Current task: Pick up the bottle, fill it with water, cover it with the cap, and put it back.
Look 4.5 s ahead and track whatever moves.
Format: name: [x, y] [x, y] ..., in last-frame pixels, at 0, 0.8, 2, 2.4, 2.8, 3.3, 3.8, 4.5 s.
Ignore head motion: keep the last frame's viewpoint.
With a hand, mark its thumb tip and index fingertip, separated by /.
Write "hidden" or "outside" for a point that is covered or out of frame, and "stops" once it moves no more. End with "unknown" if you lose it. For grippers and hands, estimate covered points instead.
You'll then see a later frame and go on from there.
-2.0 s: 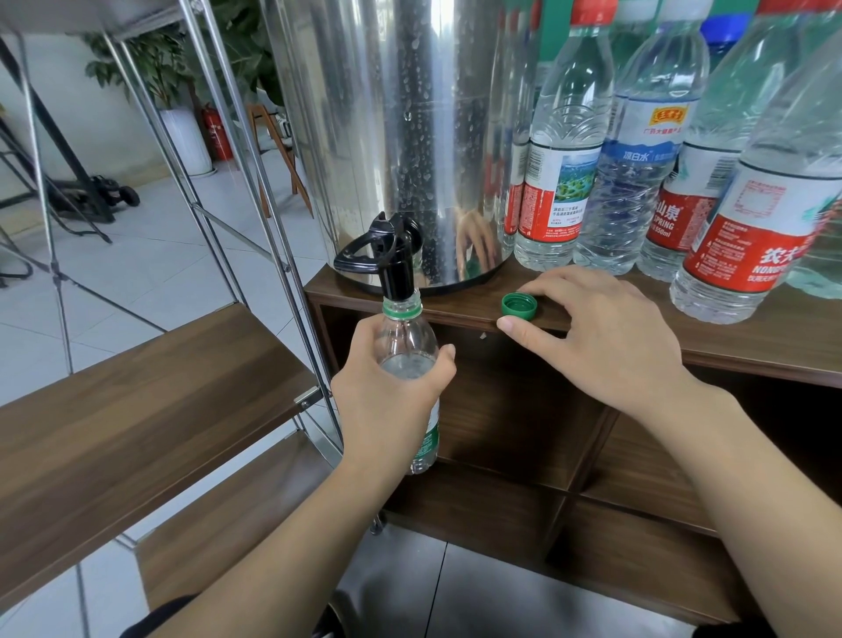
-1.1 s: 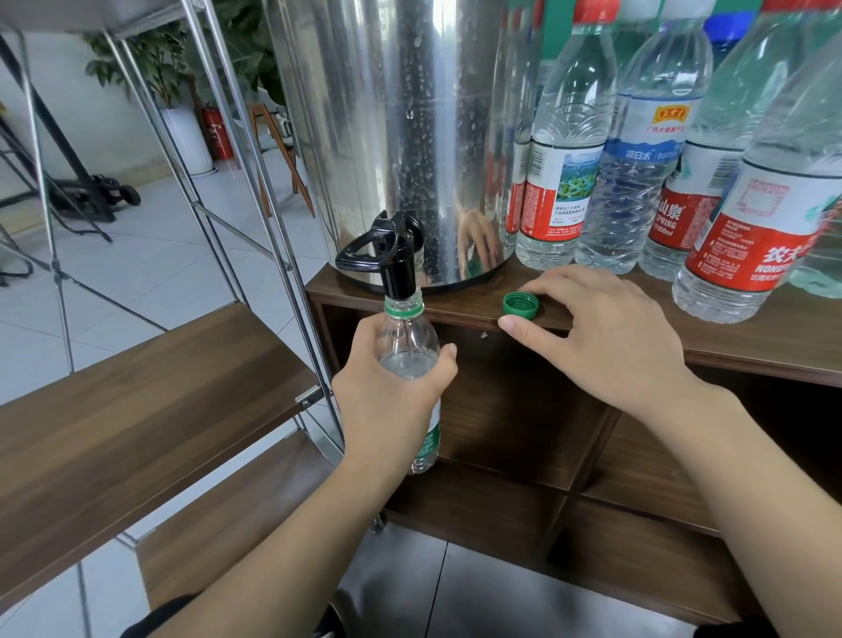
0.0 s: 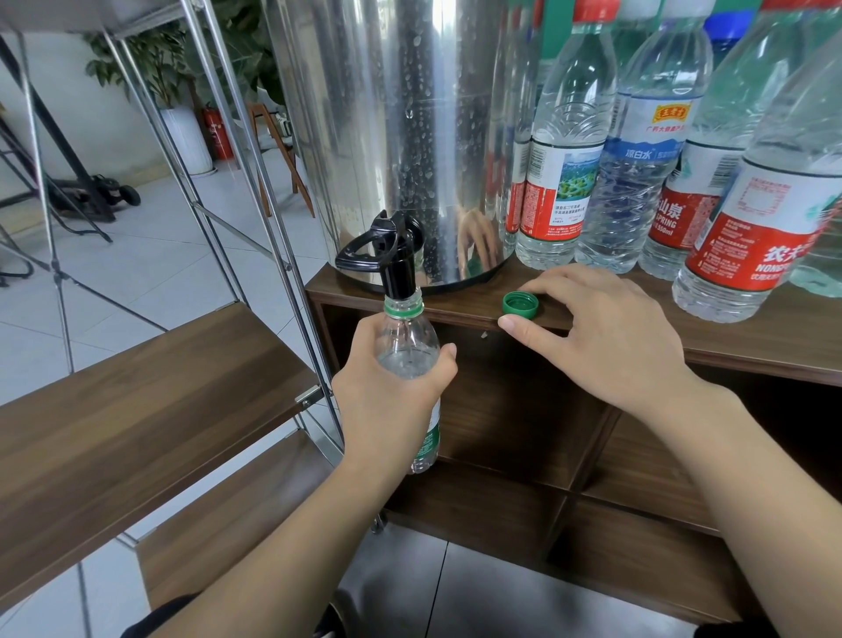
right hand: [511, 315]/[521, 292] [510, 315]/[521, 293] [511, 315]/[522, 293] [511, 316]/[522, 290] [507, 302]/[521, 276] [426, 270]/[438, 231] [368, 276]/[378, 242] [367, 270]/[389, 244]

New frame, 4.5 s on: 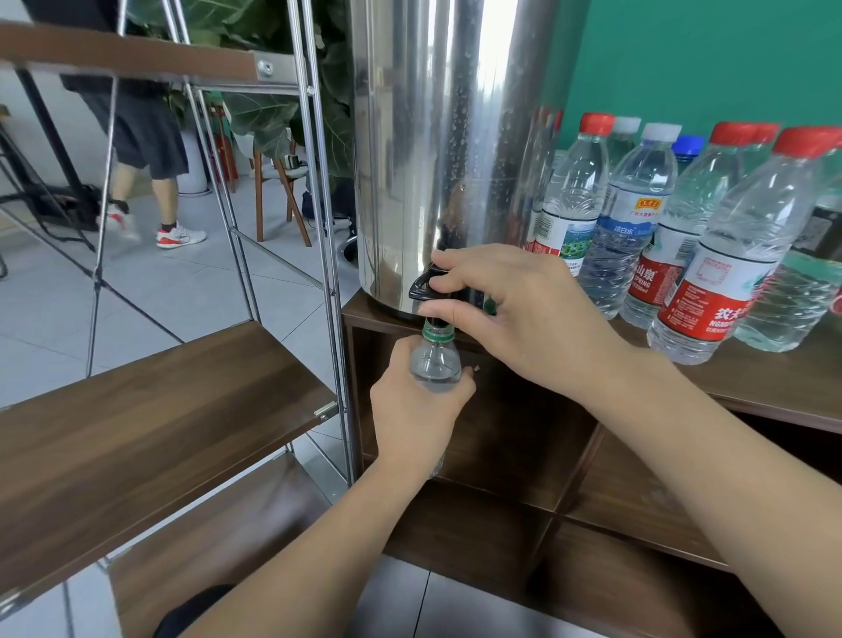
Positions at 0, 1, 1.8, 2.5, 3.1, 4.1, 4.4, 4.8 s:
green-label water bottle: [434, 393] [433, 393] [433, 393] [434, 392] [433, 398] [454, 431] [469, 449] [481, 454]
green bottle cap: [489, 305] [489, 305] hidden hidden hidden [486, 357] [506, 380] [520, 381]
black dispenser tap lever: [428, 284] [427, 281] [435, 253] [434, 248] [443, 238] stops
left hand: [471, 367]/[439, 344] [472, 368]/[439, 339] [472, 367]/[438, 339] [471, 367]/[436, 338] [473, 368]/[438, 342] [501, 418]/[470, 380] [521, 441]/[493, 399] [531, 446]/[505, 408]
right hand: [433, 301]/[443, 283] [435, 294]/[446, 284] [442, 242]/[455, 253] [440, 240]/[457, 253] [514, 329]/[522, 309] [489, 379]/[476, 344] [507, 393]/[483, 370] [520, 399]/[494, 370]

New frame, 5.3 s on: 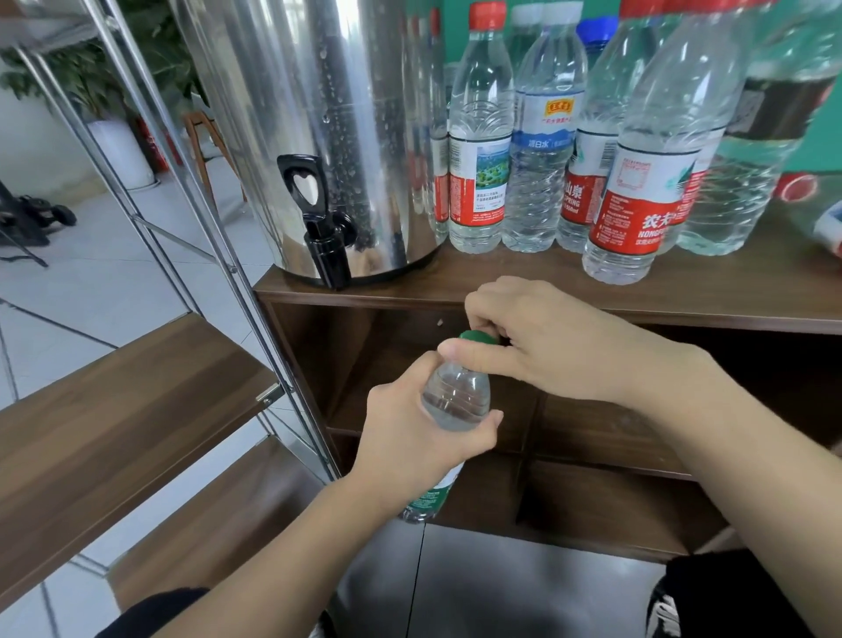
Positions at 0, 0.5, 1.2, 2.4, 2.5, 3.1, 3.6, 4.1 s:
green-label water bottle: [446, 428] [512, 420] [772, 201] [727, 174] stops
green bottle cap: [478, 339] [544, 314] outside outside stops
red-label water bottle: [822, 213] [822, 213] [822, 213] [822, 213] [822, 213] [822, 213] [822, 213] [820, 232]
red bottle cap: [795, 188] [795, 188] [795, 188] [795, 188] [795, 188] [795, 188] [795, 188] outside
left hand: [499, 413]/[467, 370] [583, 389]/[537, 345] outside [646, 300]/[616, 300] [644, 302]/[617, 303] [662, 310]/[643, 304] outside outside
right hand: [445, 349]/[498, 346] [610, 313]/[623, 322] [786, 309]/[770, 295] [734, 289]/[754, 253] [727, 280]/[746, 253] [778, 275]/[779, 257] outside outside

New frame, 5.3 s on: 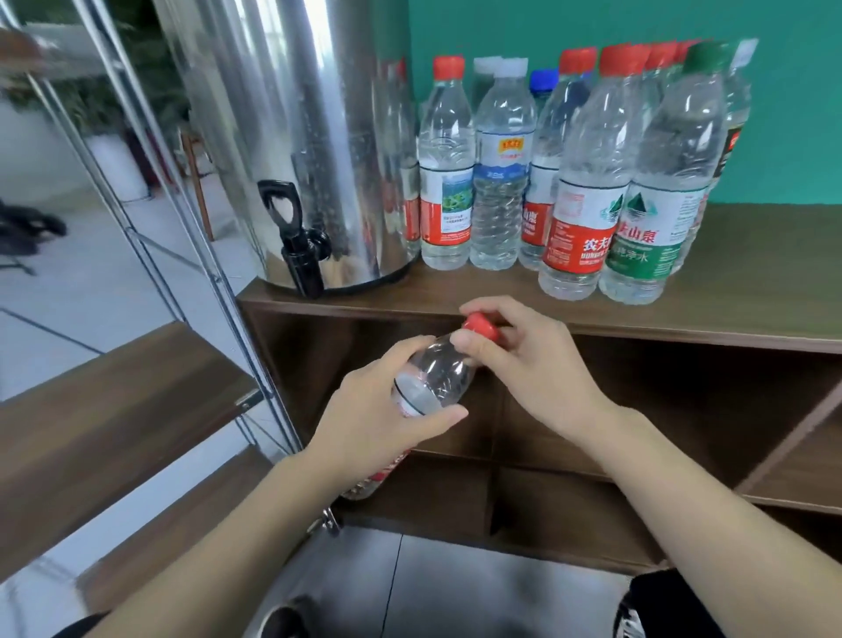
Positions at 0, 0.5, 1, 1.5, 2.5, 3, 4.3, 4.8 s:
red-label water bottle: [410, 408] [361, 403] [351, 412] [349, 432] [330, 391] [328, 386] [333, 384] [336, 375]
red bottle cap: [480, 329] [453, 341] [425, 354] [430, 340] [420, 298] stops
black dispenser tap lever: [282, 208] [282, 208] [282, 208] [282, 208] [282, 208] [279, 205] [269, 255] [269, 255]
left hand: [463, 413]/[437, 335] [405, 402]/[393, 341] [393, 416]/[387, 355] [387, 412]/[394, 375] [358, 368]/[308, 338] [358, 359]/[312, 321] [365, 346]/[325, 321] [366, 335]/[327, 316]
right hand: [455, 338]/[458, 313] [414, 317]/[418, 328] [409, 333]/[413, 348] [437, 351]/[409, 333] [409, 308]/[421, 278] [278, 212]/[280, 193] [411, 292]/[424, 267] [409, 302]/[427, 282]

